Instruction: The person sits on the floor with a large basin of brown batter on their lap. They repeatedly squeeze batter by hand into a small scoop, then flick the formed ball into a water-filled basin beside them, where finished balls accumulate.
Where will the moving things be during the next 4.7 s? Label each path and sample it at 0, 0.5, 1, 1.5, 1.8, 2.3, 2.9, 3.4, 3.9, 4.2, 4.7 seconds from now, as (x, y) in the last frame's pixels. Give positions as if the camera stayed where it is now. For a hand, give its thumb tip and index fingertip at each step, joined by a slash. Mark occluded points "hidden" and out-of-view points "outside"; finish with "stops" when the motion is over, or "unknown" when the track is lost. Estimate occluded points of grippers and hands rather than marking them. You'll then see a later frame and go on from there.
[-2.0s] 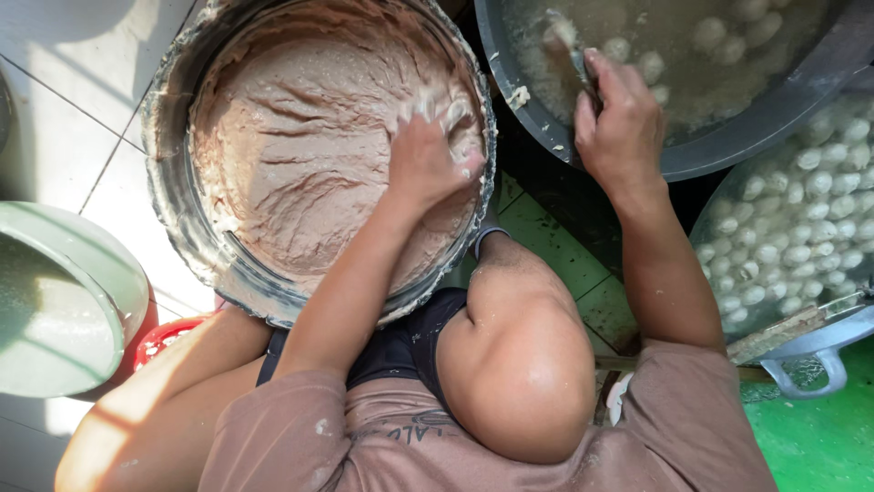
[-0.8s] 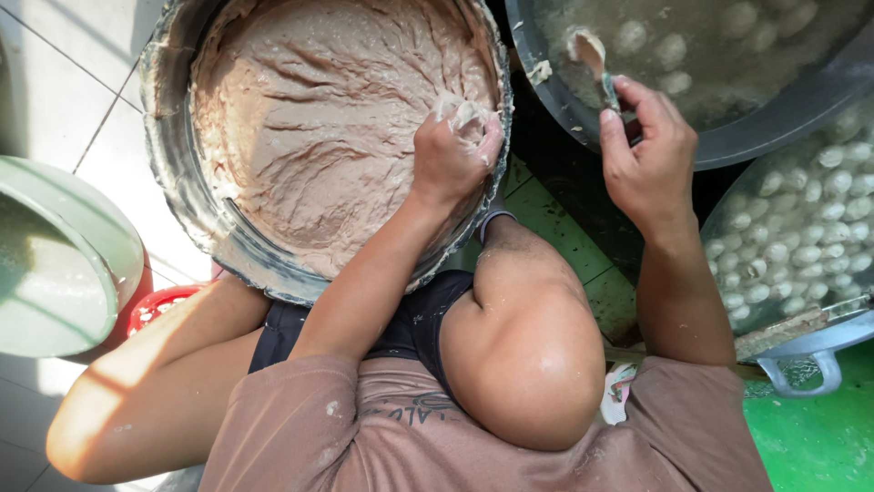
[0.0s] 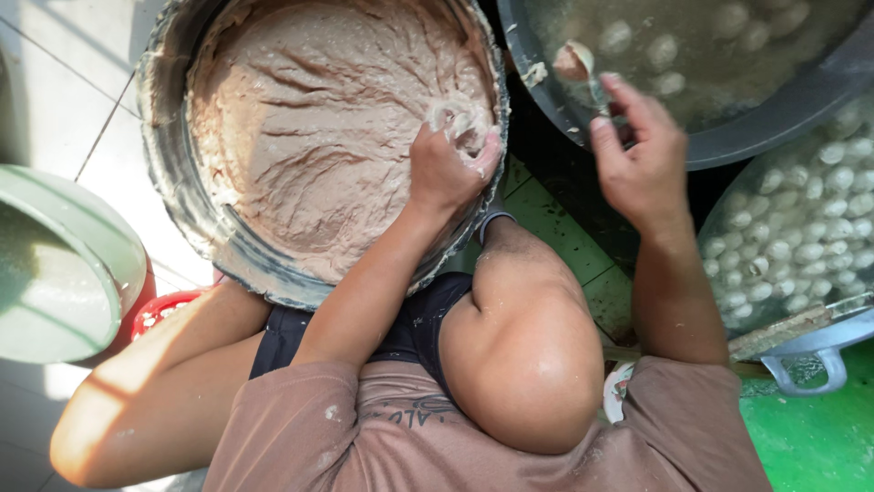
small metal scoop: (587, 78) (503, 156) (580, 35) (503, 149) (517, 106) outside (513, 133) (563, 88) (506, 141) (565, 108) (514, 141)
left hand: (496, 133)/(479, 122) (500, 141)/(488, 137) (490, 139)/(474, 125) (497, 134)/(487, 125) (451, 130)/(426, 121) (447, 126)/(420, 115) (504, 122)/(488, 112) (490, 115)/(465, 104) (505, 126)/(492, 123) (492, 123)/(456, 105) (502, 137)/(490, 125)
right hand: (600, 118)/(612, 73) (524, 181)/(512, 151) (592, 62)/(602, 23) (528, 175)/(522, 145) (538, 140)/(533, 109) (609, 31)/(615, 5) (540, 170)/(533, 133) (577, 118)/(580, 79) (528, 172)/(520, 136) (578, 147)/(580, 101) (539, 179)/(535, 141)

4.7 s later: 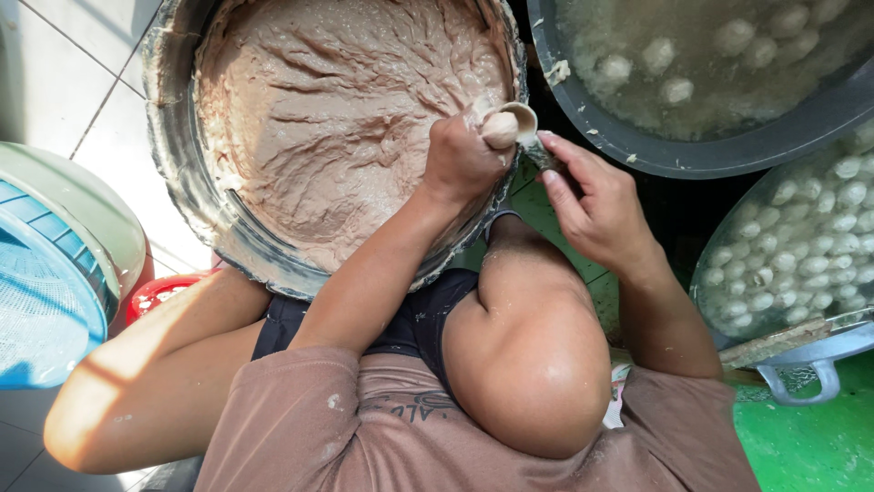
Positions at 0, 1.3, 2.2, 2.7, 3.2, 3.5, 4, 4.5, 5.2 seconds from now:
small metal scoop: (529, 137) (527, 150) (526, 159) (607, 112) (524, 167) (636, 60) (601, 110) (556, 140) (524, 162)
left hand: (516, 132)/(504, 119) (513, 128)/(496, 119) (515, 136)/(496, 123) (509, 139)/(494, 130) (500, 160)/(479, 134) (473, 161)/(435, 126) (514, 128)/(496, 120) (512, 133)/(483, 119) (520, 133)/(511, 133)
right hand: (551, 177)/(549, 138) (550, 182)/(540, 151) (546, 189)/(534, 154) (608, 155)/(614, 115) (547, 197)/(533, 165) (640, 104)/(654, 65) (610, 146)/(615, 125) (576, 171)/(571, 142) (544, 191)/(535, 162)

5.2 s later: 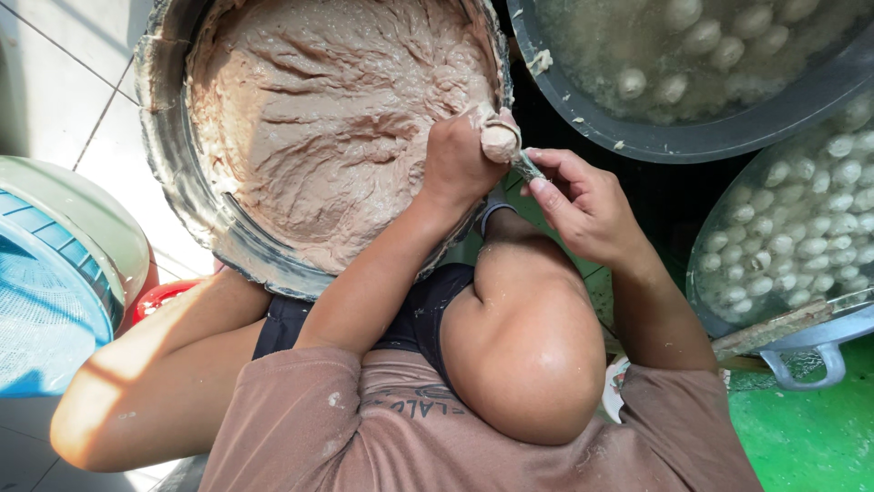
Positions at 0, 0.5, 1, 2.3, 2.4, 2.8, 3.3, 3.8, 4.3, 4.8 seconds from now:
small metal scoop: (515, 154) (510, 169) (506, 157) (612, 90) (626, 84) (514, 150) (619, 36) (528, 123) (590, 91) (510, 149)
left hand: (510, 126)/(502, 127) (472, 108)/(459, 98) (502, 136)/(489, 132) (493, 124)/(476, 112) (495, 125)/(479, 116) (511, 136)/(501, 134) (488, 129)/(475, 84) (505, 128)/(490, 117) (491, 124)/(473, 117) (508, 133)/(497, 128)
right hand: (536, 182)/(526, 154) (547, 192)/(541, 158) (529, 180)/(515, 154) (615, 127)/(628, 88) (629, 118)/(638, 83) (535, 180)/(525, 148) (627, 78)/(643, 39) (555, 155)/(554, 131) (606, 126)/(615, 98) (531, 177)/(526, 147)

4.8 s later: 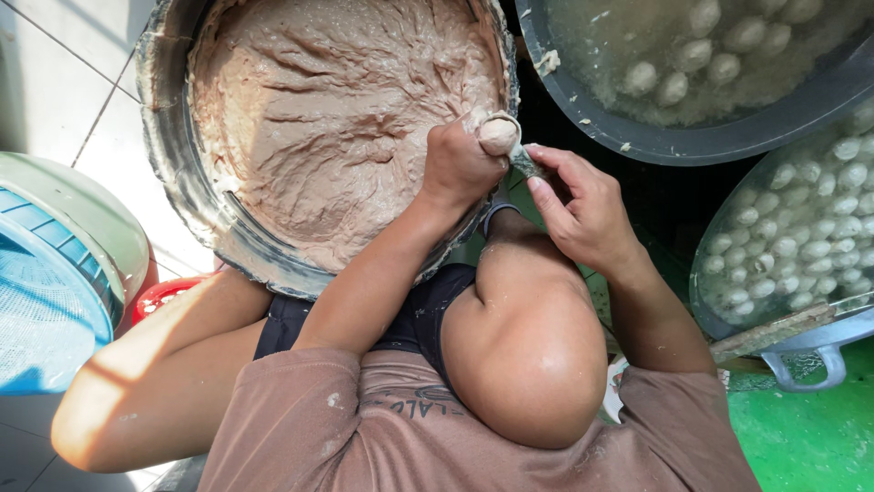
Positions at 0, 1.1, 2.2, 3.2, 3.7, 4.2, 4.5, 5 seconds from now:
small metal scoop: (515, 152) (521, 150) (517, 149) (534, 132) (543, 127) (567, 106) (615, 50) (515, 145)
left hand: (512, 135)/(501, 130) (507, 128)/(491, 111) (512, 124)/(498, 118) (506, 124)/(474, 107) (506, 126)/(491, 112) (497, 125)/(472, 119) (499, 120)/(483, 114) (515, 129)/(501, 117)
right hand: (535, 180)/(531, 150) (543, 179)/(530, 148) (539, 176)/(528, 153) (551, 162)/(544, 127) (564, 154)/(561, 118) (575, 144)/(577, 100) (620, 83)/(634, 33) (537, 173)/(522, 137)

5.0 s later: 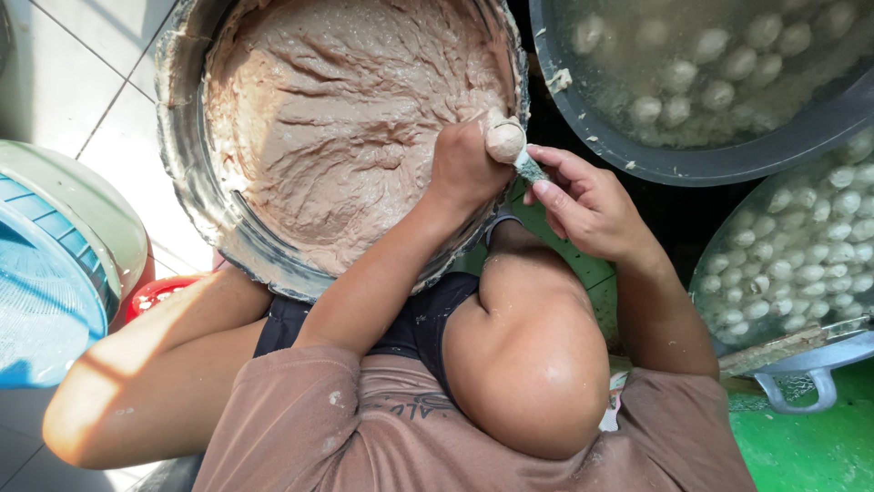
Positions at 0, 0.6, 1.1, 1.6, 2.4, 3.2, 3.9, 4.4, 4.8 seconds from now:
small metal scoop: (520, 159) (641, 14) (522, 140) (616, 29) outside (548, 78) (473, 145) stops
wooden-handled wire strainer: (789, 346) (789, 346) (789, 346) (789, 346) (789, 346) (789, 346) (789, 346) (776, 352) (789, 317)
left hand: (520, 143)/(507, 132) (509, 121)/(489, 113) (515, 126)/(506, 118) (473, 147)/(438, 102) (386, 163)/(347, 145) (400, 197)/(370, 159) (324, 234)/(272, 182) (340, 192)/(307, 160) (395, 240)/(369, 199)
right hand: (540, 186)/(526, 151) (643, 58)/(657, 16) (543, 168)/(540, 138) (613, 65)/(615, 36) (636, 19)/outside outside (870, 340)/outside (697, 349)/(787, 356) (847, 274)/(868, 234)

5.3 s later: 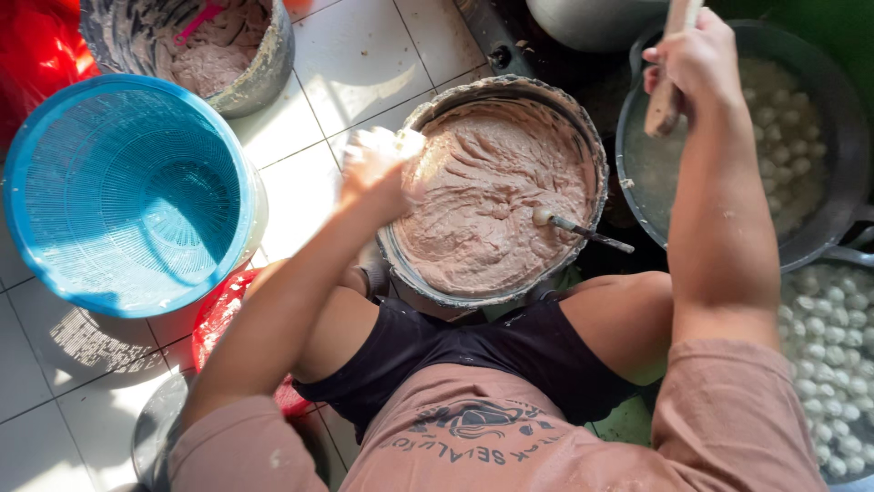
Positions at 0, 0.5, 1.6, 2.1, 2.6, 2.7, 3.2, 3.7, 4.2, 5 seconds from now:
wooden-handled wire strainer: (679, 34) (664, 45) outside outside (630, 33) (634, 43) (564, 70) (247, 164) (235, 148) (752, 44)
left hand: (431, 177)/(414, 151) (244, 227)/(220, 224) (447, 157)/(411, 139) (498, 227)/(487, 216) (497, 220)/(476, 204) (499, 222)/(479, 209) (534, 232)/(526, 216) (521, 241)/(518, 233) (527, 240)/(516, 233) (462, 197)/(440, 179)
right hand: (648, 26)/outside (653, 72)/(653, 11) outside (586, 26)/(602, 3) (595, 85)/(621, 44) (600, 93)/(629, 47) (592, 140)/(596, 90) (337, 202)/(301, 166) (325, 184)/(263, 132) (731, 4)/(737, 1)

